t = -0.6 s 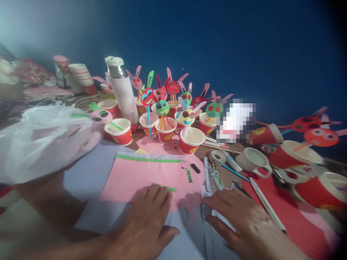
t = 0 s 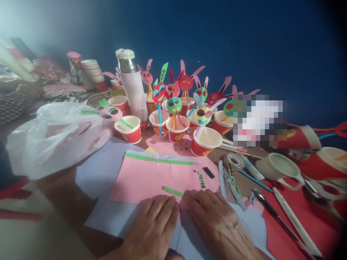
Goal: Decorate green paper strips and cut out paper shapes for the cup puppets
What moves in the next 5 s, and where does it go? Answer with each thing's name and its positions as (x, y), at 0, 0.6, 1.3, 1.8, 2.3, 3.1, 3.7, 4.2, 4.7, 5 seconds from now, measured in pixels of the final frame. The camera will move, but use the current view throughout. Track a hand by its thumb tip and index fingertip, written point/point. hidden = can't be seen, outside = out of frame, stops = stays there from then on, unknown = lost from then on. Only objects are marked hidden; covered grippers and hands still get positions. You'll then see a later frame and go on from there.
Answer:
short green paper strip: (173, 191) (173, 198) (173, 198) (179, 201) (179, 202) (181, 204) (179, 205) (180, 206) (178, 210) (177, 207)
black ballpoint pen: (281, 222) (281, 222) (281, 222) (281, 222) (281, 222) (281, 222) (305, 248) hidden (221, 218) (225, 218)
left hand: (183, 255)/(178, 209) (181, 254)/(178, 206) (173, 255)/(179, 209) (173, 241)/(182, 214) (177, 240)/(186, 217) (175, 236)/(185, 216) (174, 237)/(181, 220) (173, 243)/(179, 218) (172, 239)/(175, 218) (173, 245)/(178, 211)
right hand: (197, 203)/(185, 199) (185, 210)/(183, 213) (187, 217)/(183, 221) (188, 229)/(192, 244) (271, 180)/(258, 175) (278, 174)/(272, 178) unknown

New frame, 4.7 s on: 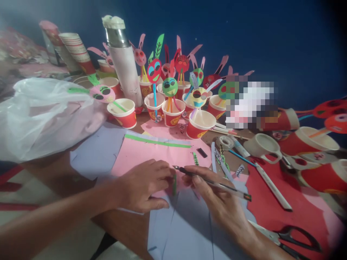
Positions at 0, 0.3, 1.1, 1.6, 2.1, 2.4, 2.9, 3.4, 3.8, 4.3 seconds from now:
left hand: (170, 206)/(171, 190) (171, 210)/(175, 185) (172, 217)/(176, 189) stops
right hand: (193, 177)/(185, 171) (193, 172)/(193, 173) (185, 170)/(188, 175) (184, 172)/(185, 176) (183, 172)/(184, 175) (184, 171)/(185, 175) (184, 171)/(185, 173) (185, 171)/(187, 175) (186, 173)/(187, 178) (182, 173)/(183, 178)

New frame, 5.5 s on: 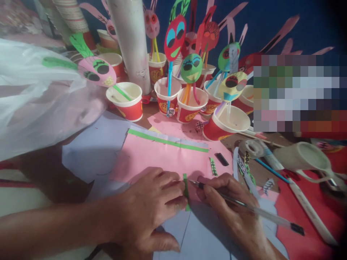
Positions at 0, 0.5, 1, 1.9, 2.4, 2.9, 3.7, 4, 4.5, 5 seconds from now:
black ballpoint pen: (245, 206) (240, 209) (238, 210) (240, 211) (238, 212) (246, 215) (245, 215) (243, 215) (247, 214) (248, 220)
left hand: (185, 257)/(188, 204) (185, 254)/(187, 204) (186, 255)/(187, 205) (179, 247)/(185, 204) (180, 247)/(184, 204) (180, 245)/(186, 204) (181, 244)/(187, 202) (180, 244)/(185, 203) (181, 243)/(186, 202) (180, 240)/(189, 201)
right hand: (205, 186)/(207, 194) (202, 187)/(203, 197) (201, 190)/(202, 199) (200, 187)/(202, 196) (198, 190)/(198, 195) (205, 190)/(206, 200) (201, 192)/(204, 201) (201, 190)/(203, 199) (203, 191)/(205, 200) (203, 194)/(205, 205)

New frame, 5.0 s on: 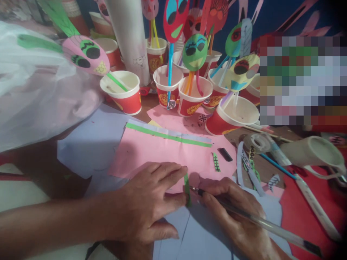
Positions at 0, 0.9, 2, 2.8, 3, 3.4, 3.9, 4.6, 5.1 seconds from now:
black ballpoint pen: (253, 218) (251, 218) (251, 227) (250, 224) (250, 225) (255, 225) (252, 227) (257, 224) (252, 228)
left hand: (181, 237)/(190, 197) (180, 236)/(190, 198) (178, 231)/(185, 199) (180, 234)/(185, 198) (180, 234)/(185, 200) (180, 231)/(185, 199) (181, 232)/(188, 199) (181, 242)/(187, 204) (182, 240)/(186, 204)
right hand: (205, 191)/(207, 201) (203, 190)/(205, 200) (204, 196)/(208, 206) (203, 195)/(207, 205) (202, 196)/(207, 206) (209, 198)/(213, 208) (207, 198)/(210, 209) stops

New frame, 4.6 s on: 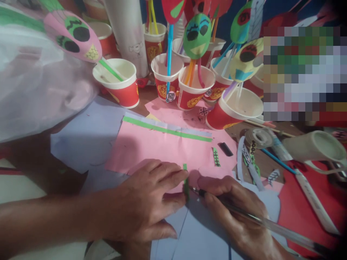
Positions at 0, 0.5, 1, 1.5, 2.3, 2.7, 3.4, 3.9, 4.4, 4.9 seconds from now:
black ballpoint pen: (257, 219) (253, 223) (253, 225) (258, 216) (251, 226) (252, 225) (253, 227) (256, 233) (253, 233) (254, 230)
right hand: (208, 192)/(210, 200) (208, 193)/(210, 202) (203, 193)/(206, 200) (211, 192)/(216, 203) (205, 199)/(209, 206) (206, 196)/(210, 204) (204, 199)/(209, 207) (208, 204)/(215, 214) (205, 204)/(210, 212) (206, 201)/(211, 208)

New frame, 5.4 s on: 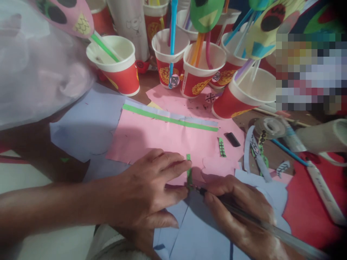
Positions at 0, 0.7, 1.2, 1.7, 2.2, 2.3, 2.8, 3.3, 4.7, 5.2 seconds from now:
short green paper strip: (189, 173) (189, 173) (189, 173) (189, 172) (189, 173) (190, 173) (191, 173) (192, 176) (195, 178) (193, 175)
black ballpoint pen: (259, 222) (265, 224) (262, 227) (257, 221) (254, 223) (255, 224) (278, 204) (277, 204) (265, 198) (264, 197)
left hand: (180, 225)/(185, 192) (179, 225)/(185, 193) (179, 225)/(184, 193) (180, 226)/(184, 193) (179, 225)/(184, 193) (180, 225)/(185, 193) (183, 209)/(177, 193) (174, 179)/(182, 186) (182, 210)/(197, 197) (187, 219)/(194, 182)
right hand: (207, 192)/(213, 200) (213, 195)/(220, 207) (210, 197)/(217, 206) (211, 193)/(217, 206) (209, 195)/(215, 207) (211, 196)/(216, 208) (227, 175)/(228, 170) (224, 176)/(230, 181) (221, 174)/(226, 173) (221, 174)/(224, 166)

